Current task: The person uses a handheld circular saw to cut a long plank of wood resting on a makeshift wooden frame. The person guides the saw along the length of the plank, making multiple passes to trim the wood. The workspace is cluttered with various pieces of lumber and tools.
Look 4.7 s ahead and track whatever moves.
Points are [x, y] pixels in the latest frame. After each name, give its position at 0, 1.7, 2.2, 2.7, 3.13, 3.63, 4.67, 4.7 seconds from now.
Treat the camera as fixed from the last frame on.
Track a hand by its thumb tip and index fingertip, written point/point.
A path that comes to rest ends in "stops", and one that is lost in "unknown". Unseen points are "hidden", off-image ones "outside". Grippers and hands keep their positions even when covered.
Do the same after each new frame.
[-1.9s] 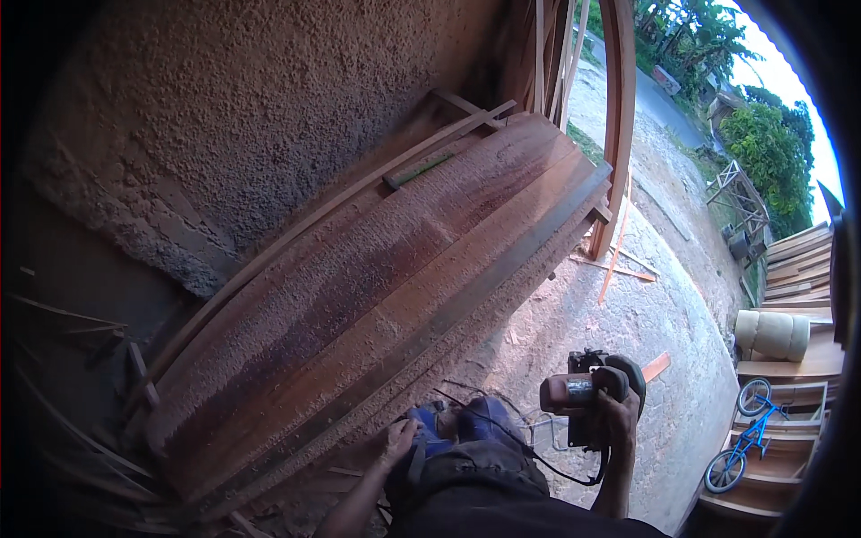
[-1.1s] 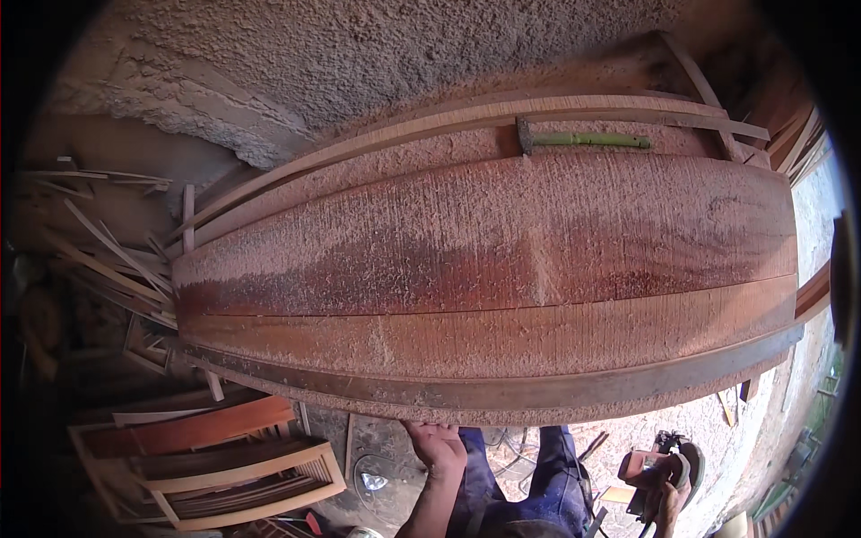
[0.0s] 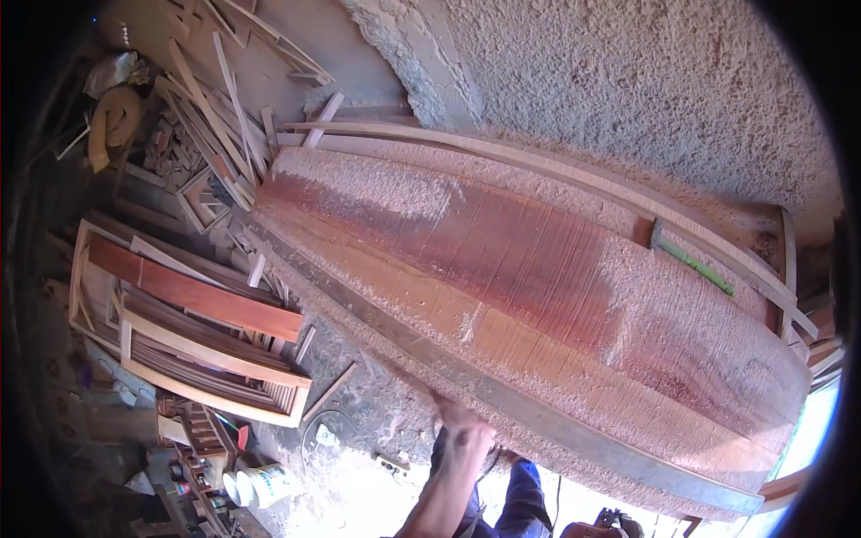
handheld circular saw: [607, 527] [585, 533] [582, 531] [586, 531] stops
left hand: [433, 389]/[455, 369] [422, 371]/[438, 355] [450, 335]/[469, 323] [481, 322]/[496, 313] [487, 322]/[501, 313] [482, 328]/[495, 317] [414, 363]/[439, 342] [413, 363]/[438, 342]
right hand: [606, 499]/[611, 487] [583, 522]/[591, 513] [568, 535]/[579, 531] outside/[581, 531] [571, 537]/[583, 530] outside/[582, 535] [585, 537]/[595, 530] [585, 537]/[595, 530]

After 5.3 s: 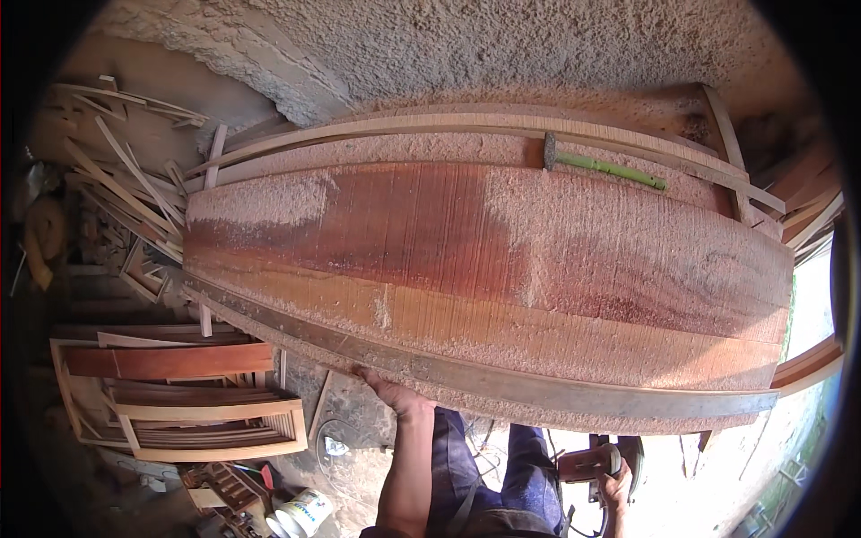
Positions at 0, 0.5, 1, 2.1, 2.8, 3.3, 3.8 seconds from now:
handheld circular saw: [603, 464] [609, 463] [611, 464] [597, 486] [643, 535] [653, 523] [583, 504]
black power cord: [570, 522] [580, 514] hidden hidden [580, 521] [559, 485] [546, 496]
left hand: [358, 366]/[376, 339] [359, 367]/[378, 335] [371, 376]/[341, 376] [526, 396]/[526, 359] [550, 510]/[564, 489] [535, 489]/[537, 479] [524, 504]/[520, 493]
right hand: [596, 472]/[610, 459] [602, 470]/[610, 458] [603, 469]/[607, 456] [602, 480]/[607, 462] [652, 536]/[657, 526] [650, 535]/[660, 516] [572, 523]/[578, 503]

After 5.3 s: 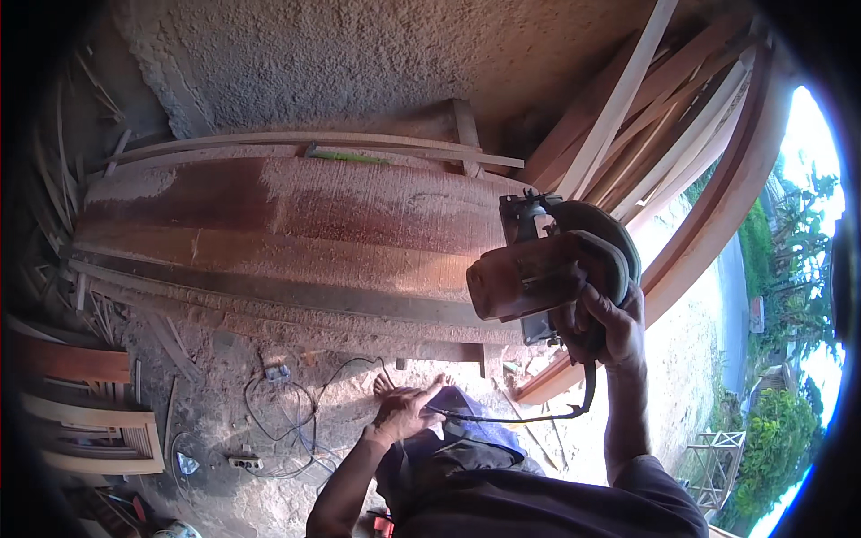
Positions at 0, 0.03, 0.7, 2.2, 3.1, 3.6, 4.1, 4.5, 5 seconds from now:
handheld circular saw: [562, 273] [569, 272] [604, 282] [588, 292] [582, 292] [577, 294] [575, 293] stops
black power cord: [498, 418] [496, 416] [519, 398] [511, 377] [502, 367] [497, 365] stops
left hand: [435, 416]/[435, 385] [425, 409]/[425, 380] [393, 353]/[373, 353] [404, 321]/[363, 343] stops
right hand: [585, 289]/[576, 268] [592, 289]/[584, 261] [631, 306]/[622, 288] [621, 318]/[603, 293] [610, 320]/[587, 294] [611, 320]/[589, 299] [608, 319]/[588, 300] stops

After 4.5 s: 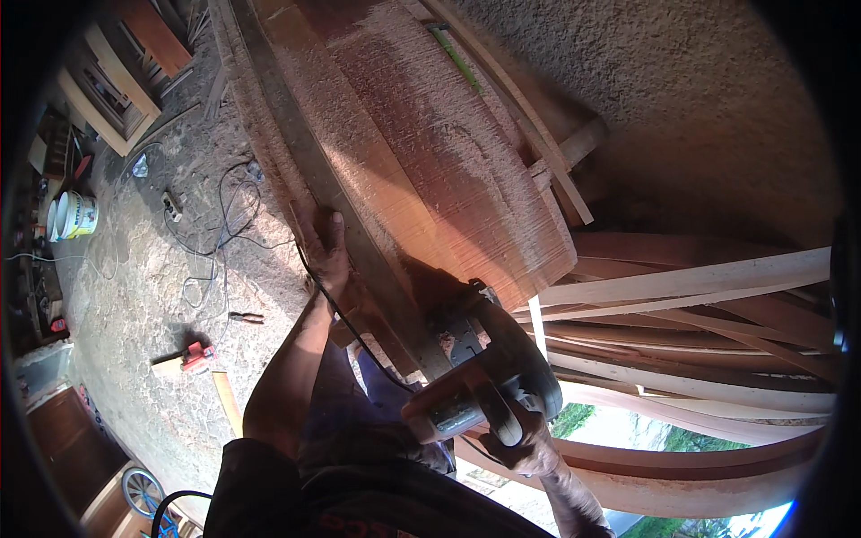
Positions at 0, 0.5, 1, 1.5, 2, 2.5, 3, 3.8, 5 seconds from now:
handheld circular saw: [483, 375] [481, 370] [475, 355] [466, 340] [456, 325] [447, 310] [433, 298] [428, 277] [395, 218]
black power cord: [358, 339] [357, 338] [349, 324] [341, 315] [336, 306] [327, 294] [321, 284] [295, 319] hidden
left hand: [340, 215]/[293, 202] [339, 215]/[294, 202] [337, 217]/[300, 201] [354, 244]/[327, 207] [339, 222]/[306, 203] [336, 221]/[298, 202] [336, 222]/[299, 203] [249, 196]/[239, 177] unknown
right hand: [479, 434]/[482, 395] [478, 432]/[480, 392] [471, 422]/[476, 387] [463, 410]/[466, 366] [453, 390]/[453, 351] [444, 372]/[444, 324] [432, 354]/[432, 308] [426, 341]/[430, 289] [387, 286]/[393, 232]

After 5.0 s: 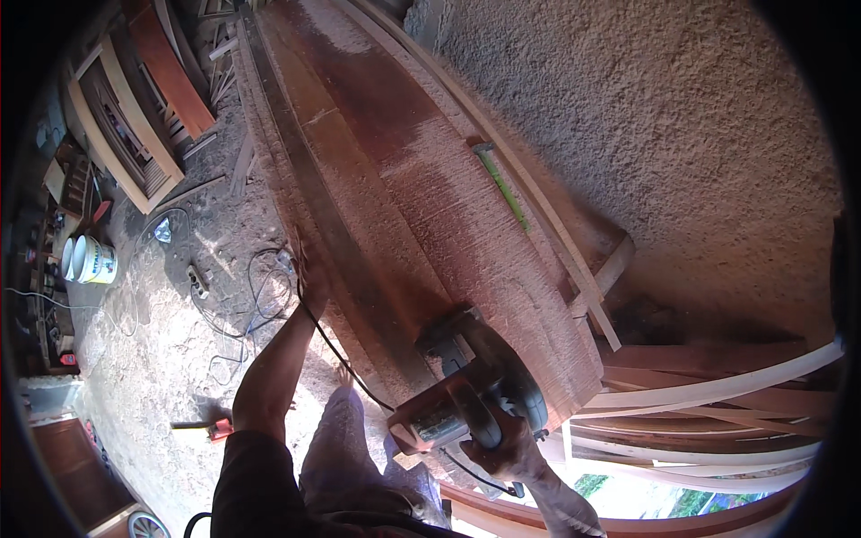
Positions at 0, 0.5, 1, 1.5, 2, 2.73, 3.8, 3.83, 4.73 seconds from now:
handheld circular saw: [470, 386] [462, 374] [451, 357] [439, 337] [428, 320] [411, 288] [386, 251] [387, 248] [384, 232]
right hand: [465, 443]/[469, 400] [457, 431]/[460, 385] [445, 414]/[449, 363] [434, 398]/[433, 338] [421, 378]/[426, 325] [402, 342]/[409, 297] [380, 301]/[388, 261] [379, 299]/[388, 259] [376, 290]/[383, 242]

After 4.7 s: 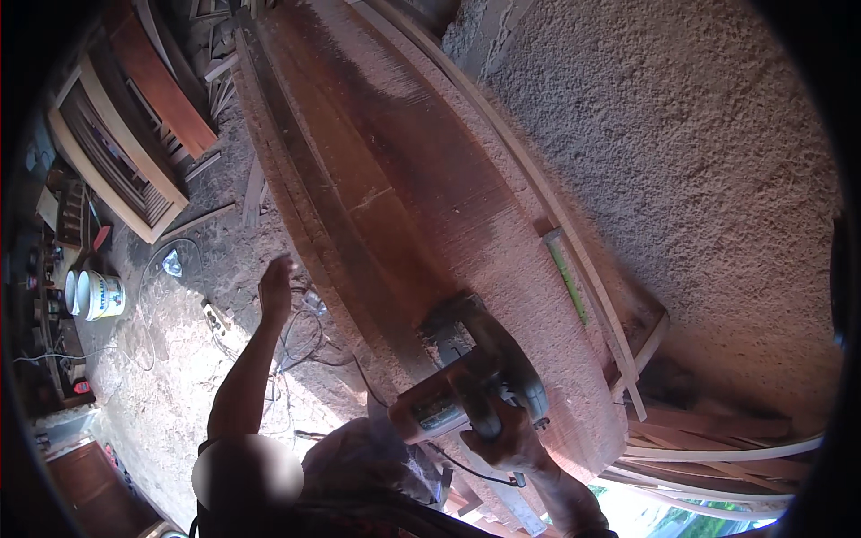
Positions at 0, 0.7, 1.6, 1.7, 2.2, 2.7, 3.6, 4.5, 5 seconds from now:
handheld circular saw: [470, 374] [458, 364] [441, 336] [437, 333] [430, 320] [416, 299] [387, 253] [375, 232] [356, 208]
black power cord: [371, 390] [446, 455] [424, 437] [422, 435] [415, 425] [396, 407] [364, 366] [348, 339] [335, 321]
left hand: [284, 265]/[292, 258] [282, 223]/[292, 212] [287, 227]/[282, 215] [287, 229]/[283, 216] [292, 230]/[286, 217] [294, 232]/[287, 217] [307, 245]/[291, 224] unknown
right hand: [469, 434]/[472, 389] [455, 424]/[458, 393] [438, 403]/[440, 360] [436, 400]/[438, 359] [428, 386]/[433, 353] [413, 361]/[418, 323] [381, 311]/[391, 283] [364, 285]/[374, 255] [347, 254]/[360, 226]

